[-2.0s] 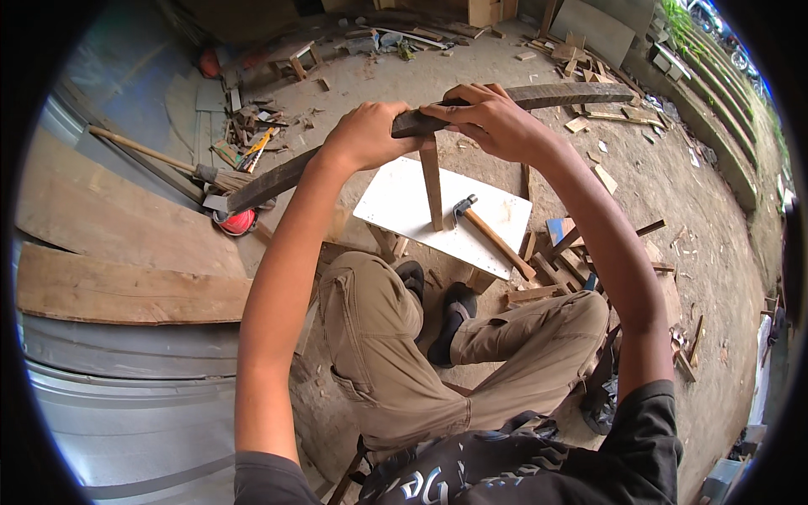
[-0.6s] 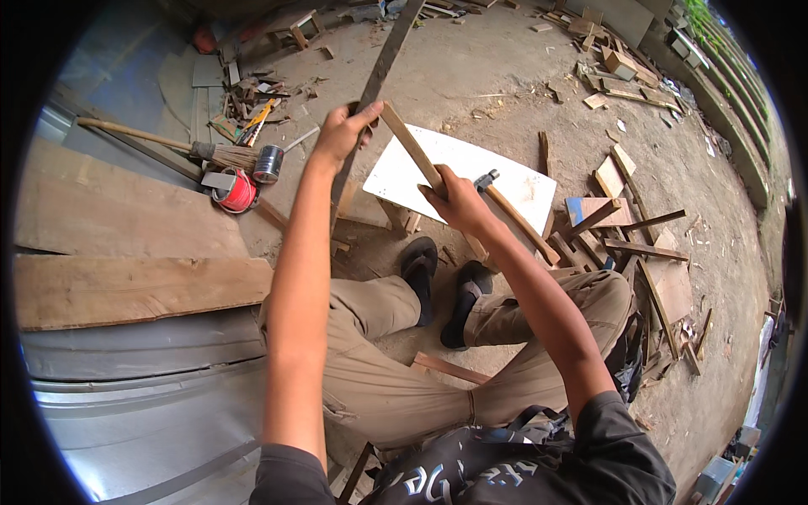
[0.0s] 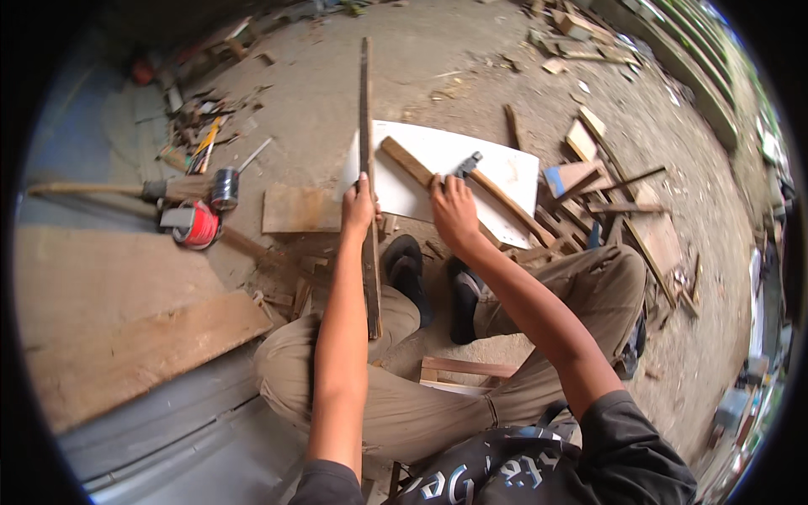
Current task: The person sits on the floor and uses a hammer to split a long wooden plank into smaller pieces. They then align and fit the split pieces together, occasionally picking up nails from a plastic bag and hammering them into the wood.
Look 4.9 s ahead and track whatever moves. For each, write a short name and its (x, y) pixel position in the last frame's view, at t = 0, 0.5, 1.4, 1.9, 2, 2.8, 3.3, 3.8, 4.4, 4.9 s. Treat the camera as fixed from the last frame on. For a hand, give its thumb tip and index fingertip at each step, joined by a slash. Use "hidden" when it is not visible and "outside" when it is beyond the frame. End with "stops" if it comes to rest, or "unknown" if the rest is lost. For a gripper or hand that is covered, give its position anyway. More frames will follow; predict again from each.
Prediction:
long dark wooden plank: (367, 189) (386, 183) (398, 185) stops
short brown wooden piece: (432, 183) (460, 202) stops
large black plastic bag: (634, 341) (634, 341) (621, 340) (616, 332) (617, 333) (603, 351) (598, 351) (600, 354) (624, 359) (624, 359)
small metal nails: hidden hidden hidden hidden hidden hidden hidden hidden (632, 336) (611, 304)
left hand: (366, 172)/(379, 190) (413, 184)/(379, 159) (640, 317)/(641, 313) (637, 319)/(638, 316) (638, 320)/(638, 317) (638, 320)/(638, 317) (639, 322)/(640, 319) (638, 322)/(640, 318) (631, 317)/(639, 309) (612, 295)/(616, 279)
right hand: (443, 201)/(440, 173) (547, 243)/(563, 224) (615, 347)/(617, 347) (604, 338)/(614, 331) (611, 337)/(621, 330) (592, 351)/(588, 354) (586, 346)/(584, 346) (588, 344)/(587, 346) (633, 344)/(630, 337) (620, 313)/(613, 303)

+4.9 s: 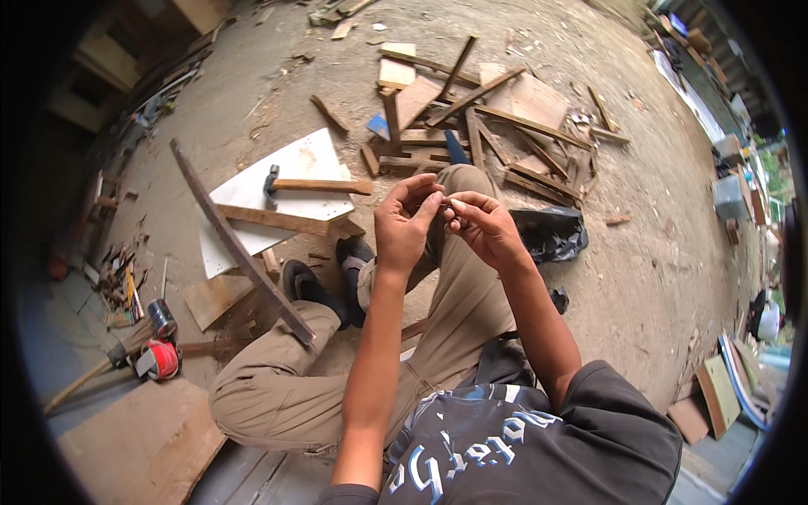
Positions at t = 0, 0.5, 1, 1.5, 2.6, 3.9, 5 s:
long dark wooden plank: (234, 246) (234, 246) (234, 246) (234, 246) (234, 246) (234, 246) (259, 262)
large black plastic bag: (550, 235) (540, 233) (550, 219) (541, 236) (536, 241) stops
small metal nails: (446, 202) (516, 214) (503, 207) (503, 207) (502, 208) (267, 266) hidden
left hand: (436, 194)/(432, 176) (513, 212)/(517, 206) (498, 208)/(505, 200) (498, 210)/(504, 203) (501, 209)/(507, 205) (268, 266)/(269, 256) (295, 308)/(296, 305)
right hand: (464, 203)/(452, 199) (524, 240)/(524, 238) (559, 228)/(560, 222) (541, 240)/(540, 241) (559, 243)/(556, 240) (325, 201)/(323, 180) (255, 267)/(265, 263)

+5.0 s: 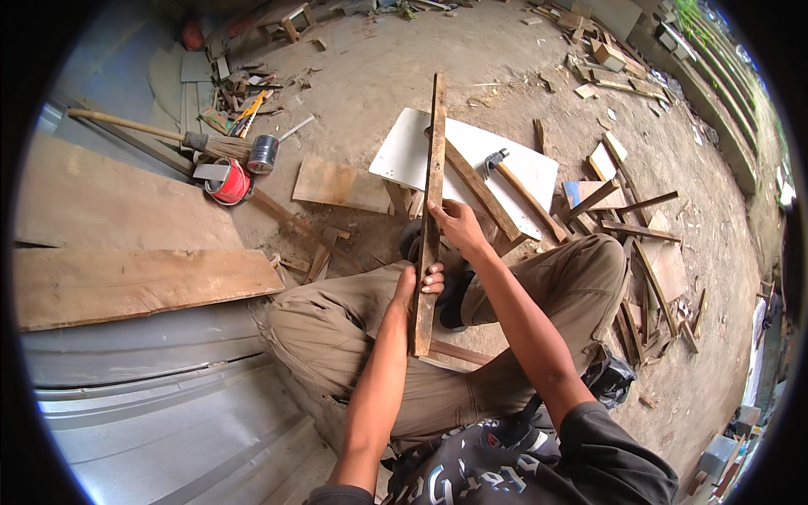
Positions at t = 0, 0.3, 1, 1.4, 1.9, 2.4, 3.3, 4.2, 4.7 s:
long dark wooden plank: (433, 202) (444, 208) (438, 184) (433, 179) (434, 160) (422, 132) (449, 184) (432, 176) (432, 174)
short brown wooden piece: (477, 184) (477, 184) (477, 184) (477, 184) (477, 174) (557, 176) (550, 181) stops
claw hammer with wooden handle: (524, 193) (524, 193) (524, 193) (524, 193) (524, 193) (524, 193) (513, 185) (520, 172) (499, 159)
left hand: (427, 262)/(432, 262) (440, 266)/(454, 267) (406, 206)/(408, 204) (404, 193)/(403, 195) (399, 190)/(403, 196) (397, 140)/(397, 141) (414, 187)/(416, 194) (406, 181)/(403, 179) (407, 182)/(404, 177)
right hand: (432, 204)/(434, 207) (442, 217)/(445, 212) (423, 217)/(422, 211) (436, 213)/(437, 206) (485, 204)/(491, 193) (547, 197)/(560, 190) (524, 207)/(527, 201) (522, 194)/(528, 194) (499, 181)/(506, 181)

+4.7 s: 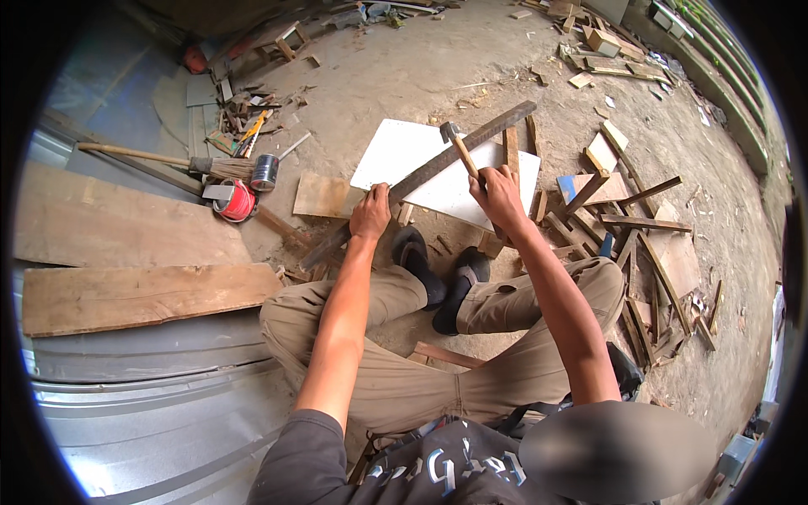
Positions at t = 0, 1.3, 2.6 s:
claw hammer with wooden handle: (468, 162) (441, 193) (423, 197)
left hand: (386, 192)/(383, 188) (391, 188)/(390, 185) (403, 189)/(394, 182)
right hand: (472, 183)/(481, 182) (446, 211)/(452, 211) (434, 220)/(441, 212)

